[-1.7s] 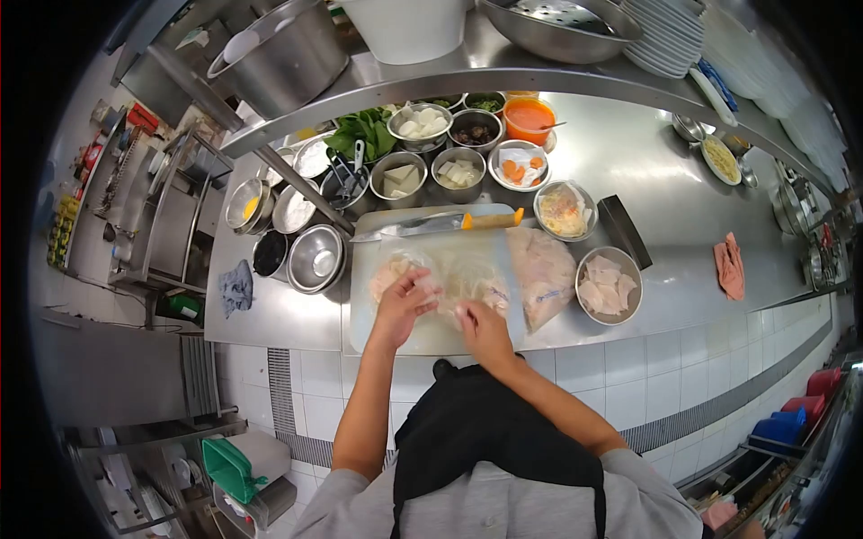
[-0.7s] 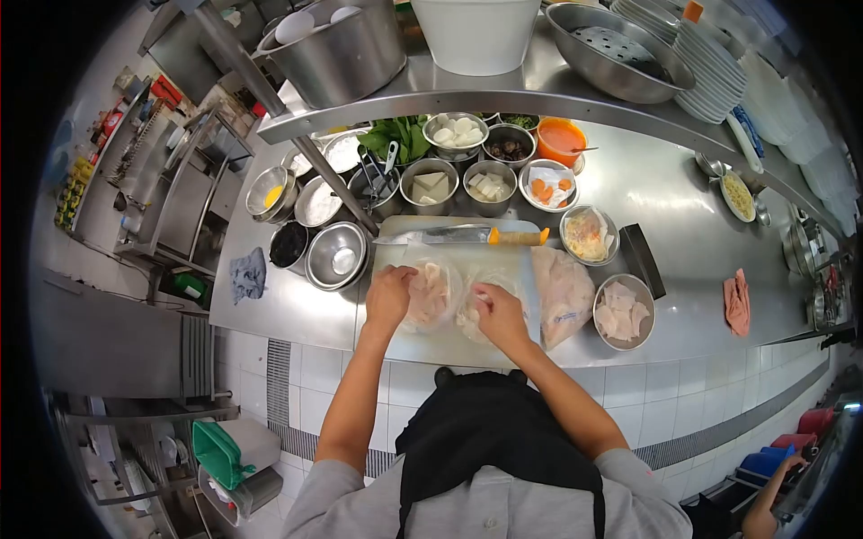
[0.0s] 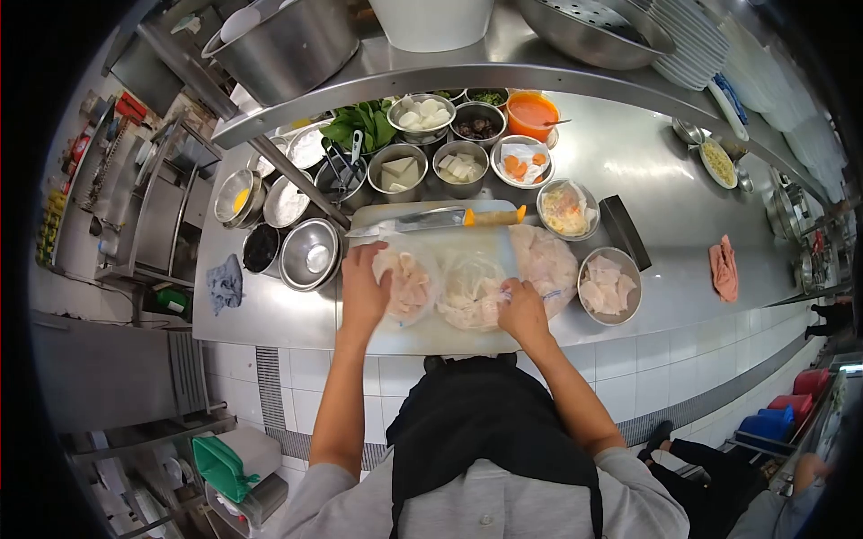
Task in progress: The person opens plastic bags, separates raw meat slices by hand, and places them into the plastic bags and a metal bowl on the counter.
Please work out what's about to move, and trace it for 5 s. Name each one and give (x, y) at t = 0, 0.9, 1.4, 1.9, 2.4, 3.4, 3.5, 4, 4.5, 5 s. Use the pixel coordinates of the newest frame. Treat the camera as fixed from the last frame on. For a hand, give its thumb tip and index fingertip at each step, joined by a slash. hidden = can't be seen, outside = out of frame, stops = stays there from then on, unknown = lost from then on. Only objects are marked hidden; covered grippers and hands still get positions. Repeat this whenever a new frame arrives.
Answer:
clear plastic bag with a few meat slices: (472, 292) (492, 301) (483, 290) (483, 290) (493, 304) (476, 295) (476, 295) (463, 291) (480, 306) (480, 306)
pale pink raw meat slice: hidden hidden (478, 300) (491, 301) (628, 300) hidden hidden hidden hidden hidden
broad raw meat slice: hidden hidden hidden hidden hidden (479, 300) (475, 302) (468, 294) (461, 287) (528, 283)
left hand: (382, 260)/(380, 249) (480, 302)/(474, 285) (473, 304)/(475, 293) (485, 301)/(485, 293) (500, 309)/(507, 285) (472, 293)/(487, 284) (472, 297)/(484, 287) (444, 298)/(444, 273) (461, 298)/(454, 273) (460, 286)/(463, 279)
right hand: (508, 304)/(507, 288) (524, 307)/(524, 298) (493, 306)/(492, 288) (497, 302)/(497, 293) (628, 299)/(624, 298) (488, 299)/(487, 276) (486, 300)/(483, 277) (465, 297)/(464, 275) (463, 294)/(464, 277) (532, 283)/(535, 276)

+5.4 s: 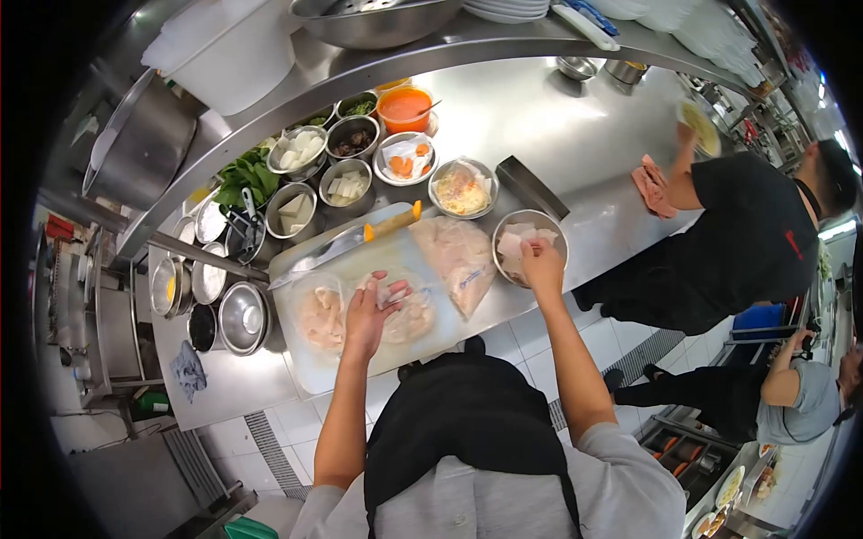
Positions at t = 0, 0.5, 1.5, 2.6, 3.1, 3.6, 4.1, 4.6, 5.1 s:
clear plastic bag with a few meat slices: (405, 313) (405, 313) (384, 312) (401, 320) (377, 336) (377, 336) (377, 336) (388, 322) (397, 313)
small whitish raw meat slice: (382, 290) (395, 295) (309, 302) hidden hidden hidden hidden hidden hidden
long raw meat slice: hidden hidden hidden (416, 311) (411, 291) (400, 305) (375, 312) (319, 316) hidden
left hand: (371, 281)/(385, 275) (381, 290)/(406, 274) (310, 314)/(302, 293) (404, 305)/(400, 296) (396, 303)/(400, 287) (407, 315)/(398, 302) (374, 321)/(360, 309) (324, 315)/(315, 295) (410, 354)/(407, 338)
right hand: (524, 242)/(525, 245) (411, 304)/(410, 283) (409, 286)/(402, 279) (435, 317)/(433, 305) (418, 295)/(407, 281) (413, 286)/(410, 278) (389, 304)/(386, 292) (424, 305)/(414, 297) (431, 335)/(422, 327)

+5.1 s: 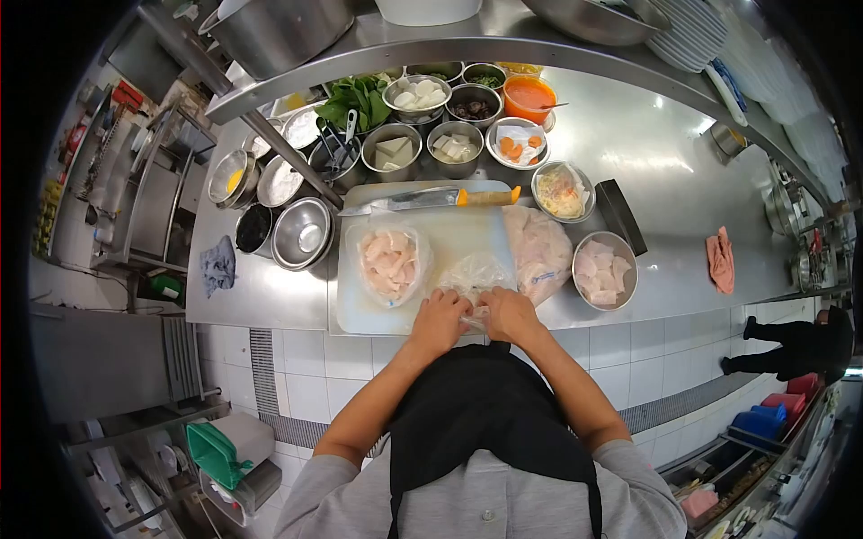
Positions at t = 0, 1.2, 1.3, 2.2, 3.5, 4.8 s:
clear plastic bag with a few meat slices: (473, 282) (473, 294) (473, 294) (475, 289) (468, 279) (454, 283)
pale pink raw meat slice: hidden (467, 285) (473, 285) (606, 289) hidden hidden
thin raw meat slice: hidden hidden hidden hidden (439, 299) (402, 274)
left hand: (464, 327)/(468, 310) (451, 276)/(450, 278) (462, 280)/(457, 279) (464, 303)/(463, 273) (439, 317)/(436, 310) (402, 277)/(395, 260)
right hand: (489, 316)/(483, 305) (475, 292)/(480, 275) (470, 294)/(475, 277) (602, 289)/(605, 291) (449, 313)/(447, 298) (435, 288)/(436, 270)

